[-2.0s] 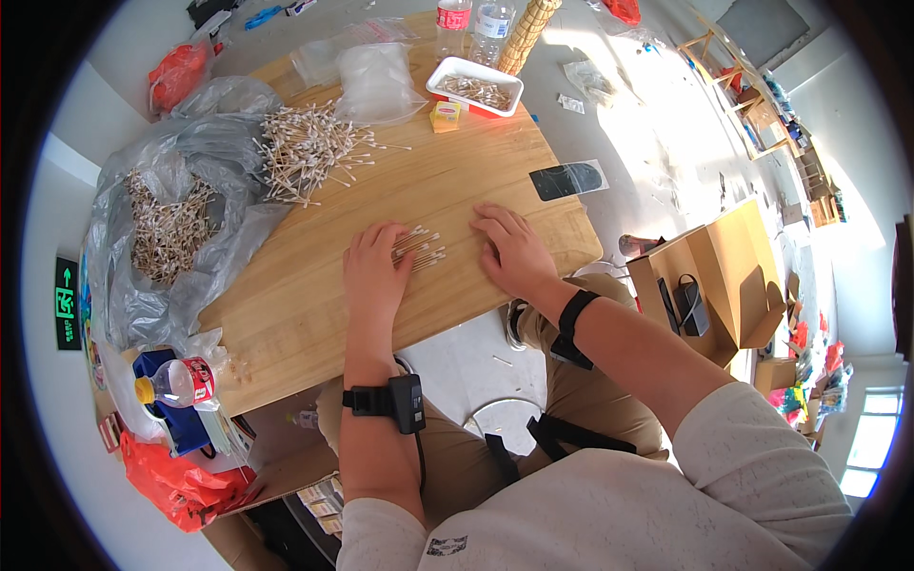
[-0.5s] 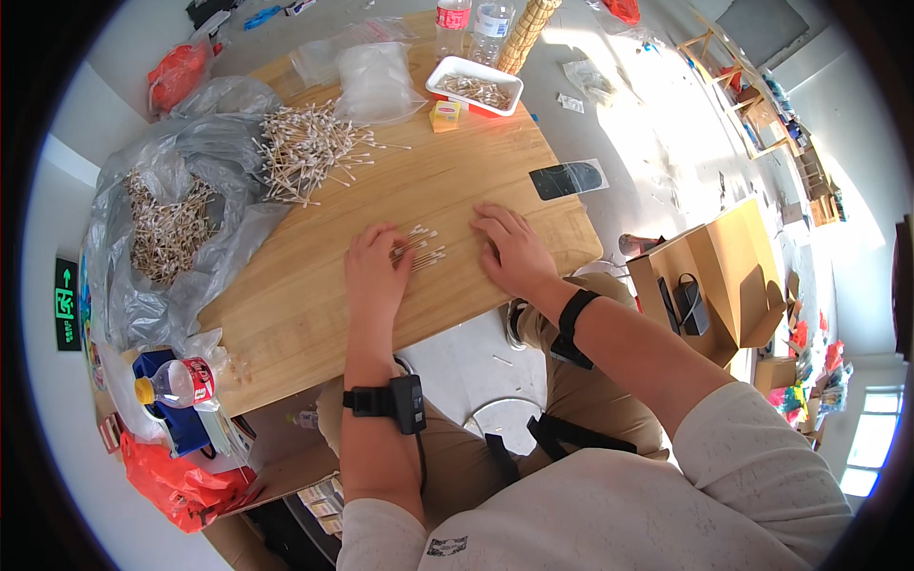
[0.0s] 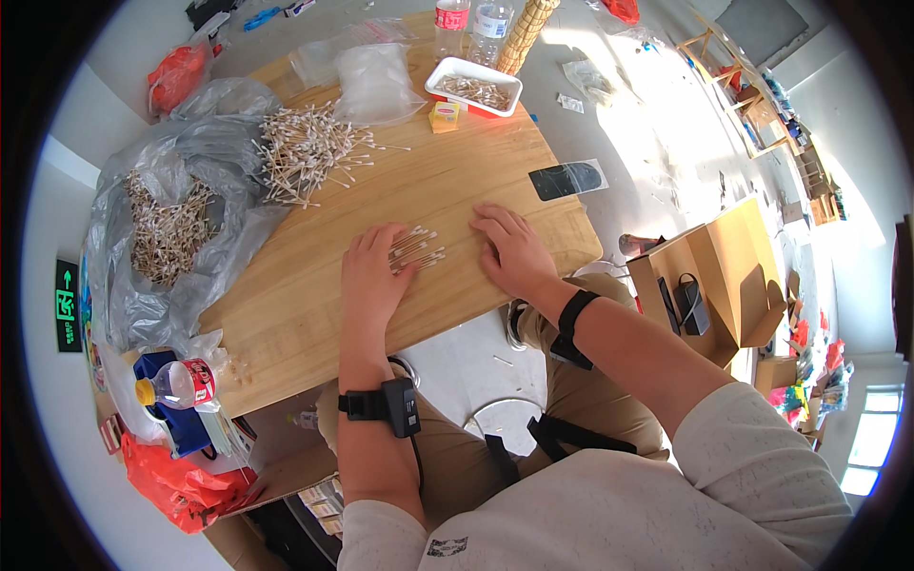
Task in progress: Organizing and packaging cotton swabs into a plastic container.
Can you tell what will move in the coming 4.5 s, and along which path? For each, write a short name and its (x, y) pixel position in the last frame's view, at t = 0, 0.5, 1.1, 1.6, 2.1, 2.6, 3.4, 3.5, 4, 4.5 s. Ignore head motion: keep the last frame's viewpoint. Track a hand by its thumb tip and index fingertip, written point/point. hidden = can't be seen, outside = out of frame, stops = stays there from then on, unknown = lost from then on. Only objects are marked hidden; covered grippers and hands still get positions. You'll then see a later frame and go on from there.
bunch of wooden cotton swabs: (416, 248) (417, 248) (423, 248) (413, 255) (409, 255) (403, 272) (421, 250) (435, 246) stops
left hand: (412, 264)/(403, 231) (413, 264)/(402, 227) (425, 268)/(415, 227) (383, 240)/(395, 221) (347, 253)/(379, 212) (313, 264)/(340, 221) (384, 247)/(392, 211) (430, 247)/(406, 215) (467, 262)/(423, 223) (465, 263)/(423, 225)

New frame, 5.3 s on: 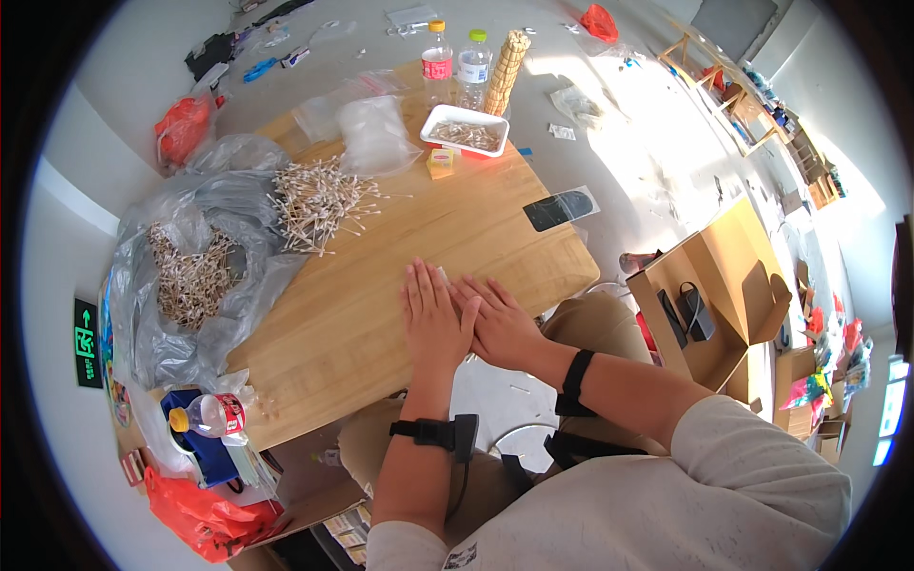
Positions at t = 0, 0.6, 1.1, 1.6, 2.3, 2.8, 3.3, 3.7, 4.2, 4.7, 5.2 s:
bunch of wooden cotton swabs: (444, 277) (441, 277) (443, 279) (512, 249) (556, 211) (559, 209) (561, 207) (554, 210) (569, 204) stops
left hand: (475, 299)/(427, 267) (475, 303)/(428, 271) (471, 309)/(427, 272) (527, 277)/(490, 238) (575, 240)/(535, 206) unknown
right hand: (464, 332)/(451, 290) (460, 330)/(449, 291) (466, 321)/(453, 285) (578, 227)/(565, 192) (562, 234)/(549, 204) (562, 233)/(549, 203) (557, 236)/(545, 205) (558, 237)/(547, 204) (556, 236)/(547, 204) (553, 236)/(543, 202) (563, 205)/(556, 207)

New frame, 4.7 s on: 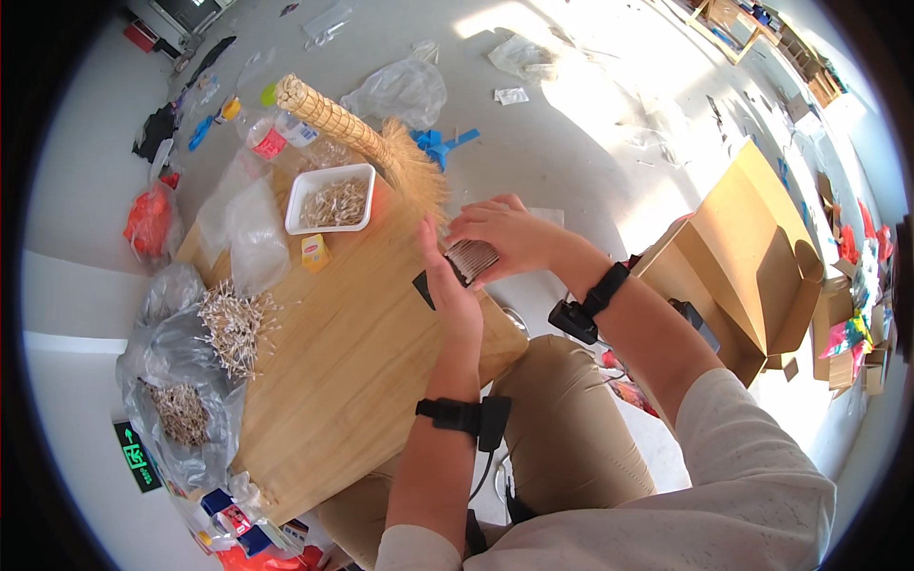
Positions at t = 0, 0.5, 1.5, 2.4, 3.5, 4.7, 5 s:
left hand: (428, 257)/(423, 219) (492, 290)/(465, 249) (484, 313)/(463, 278) (499, 299)/(460, 261) (323, 380)/(325, 379) (322, 372)/(325, 371) (323, 371)/(325, 370)
right hand: (477, 283)/(452, 244) (490, 228)/(487, 227) (505, 242)/(503, 247) (549, 217)/(546, 207) (290, 322)/(255, 307) (279, 287)/(281, 275) (261, 286)/(266, 274)

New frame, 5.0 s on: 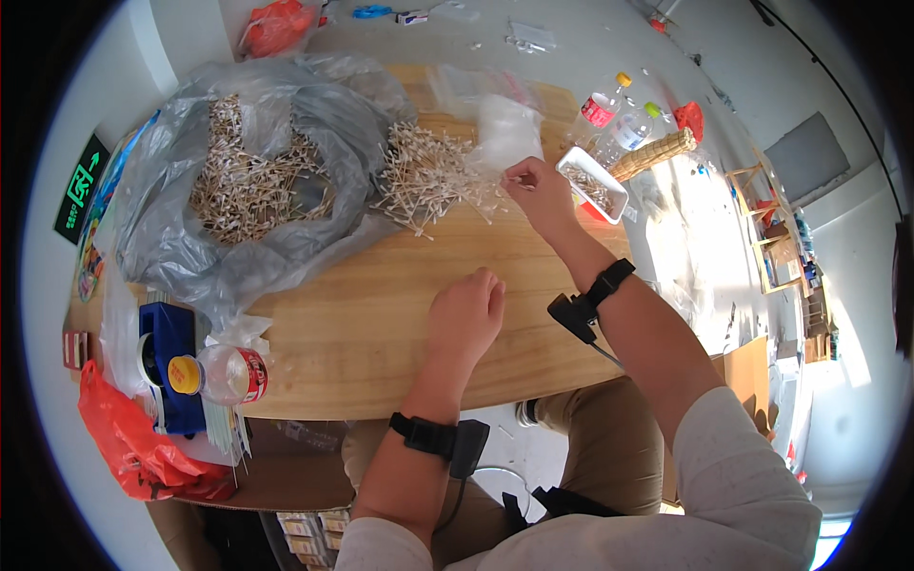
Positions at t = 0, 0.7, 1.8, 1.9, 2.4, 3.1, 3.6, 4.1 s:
bunch of wooden cotton swabs: (491, 188) (523, 261) (533, 314) (533, 315) (538, 320) (523, 304) (516, 290) (508, 288)
left hand: (499, 286)/(490, 288) (485, 297)/(474, 267) (520, 336)/(540, 288) (520, 331)/(540, 286) (529, 330)/(546, 292) (509, 312)/(514, 284) (522, 316)/(507, 265) (510, 326)/(501, 277)
right hand: (500, 178)/(507, 174) (529, 250)/(532, 243) (547, 326)/(552, 295) (555, 320)/(561, 290) (569, 305)/(556, 283) (565, 323)/(559, 300) (556, 326)/(558, 294) (546, 327)/(550, 294)

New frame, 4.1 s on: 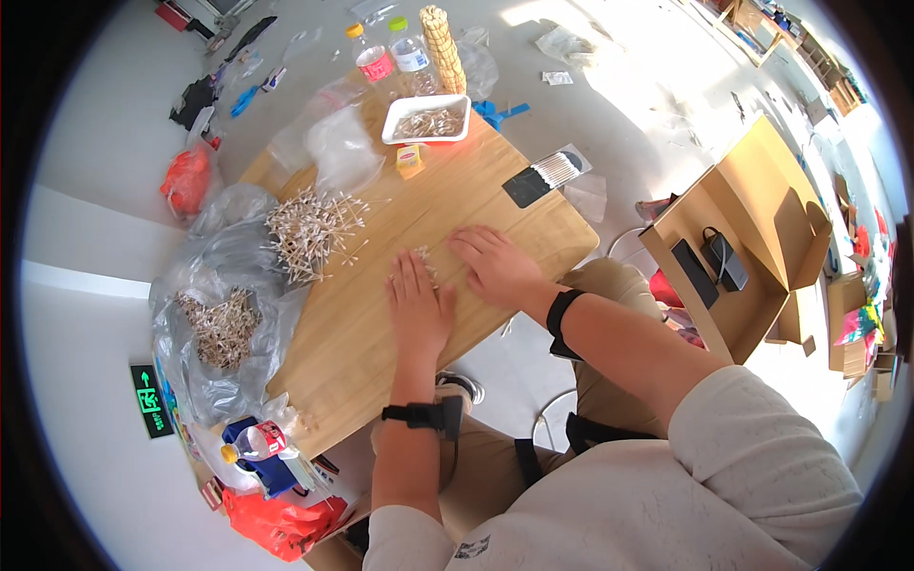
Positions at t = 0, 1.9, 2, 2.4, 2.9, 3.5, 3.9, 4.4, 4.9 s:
bunch of wooden cotton swabs: (423, 260) (430, 273) (430, 273) (436, 265) (435, 279) (433, 278) (435, 272) (435, 280) (436, 284)
left hand: (447, 286)/(410, 256) (449, 306)/(413, 271) (449, 306)/(413, 272) (448, 277)/(409, 246) (453, 291)/(412, 259) (436, 297)/(426, 293) (448, 285)/(412, 261) (471, 294)/(420, 268) (474, 306)/(421, 278)

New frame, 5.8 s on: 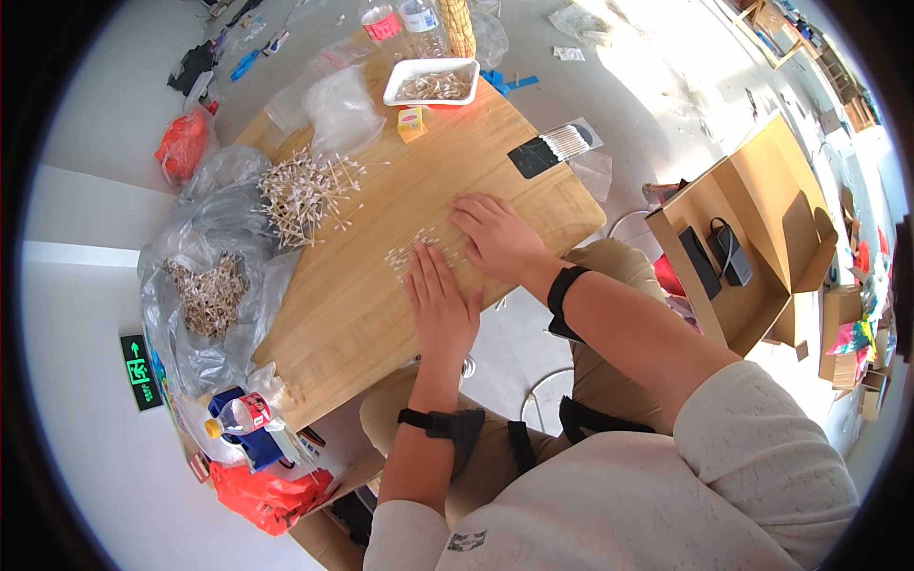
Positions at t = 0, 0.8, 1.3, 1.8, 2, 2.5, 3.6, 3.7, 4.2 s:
left hand: (477, 287)/(432, 251) (409, 251)/(399, 217) (414, 248)/(406, 215) (415, 256)/(405, 231) (418, 261)/(409, 246) (416, 255)/(409, 231) (420, 261)/(412, 225) (421, 264)/(414, 226) (422, 262)/(412, 235)

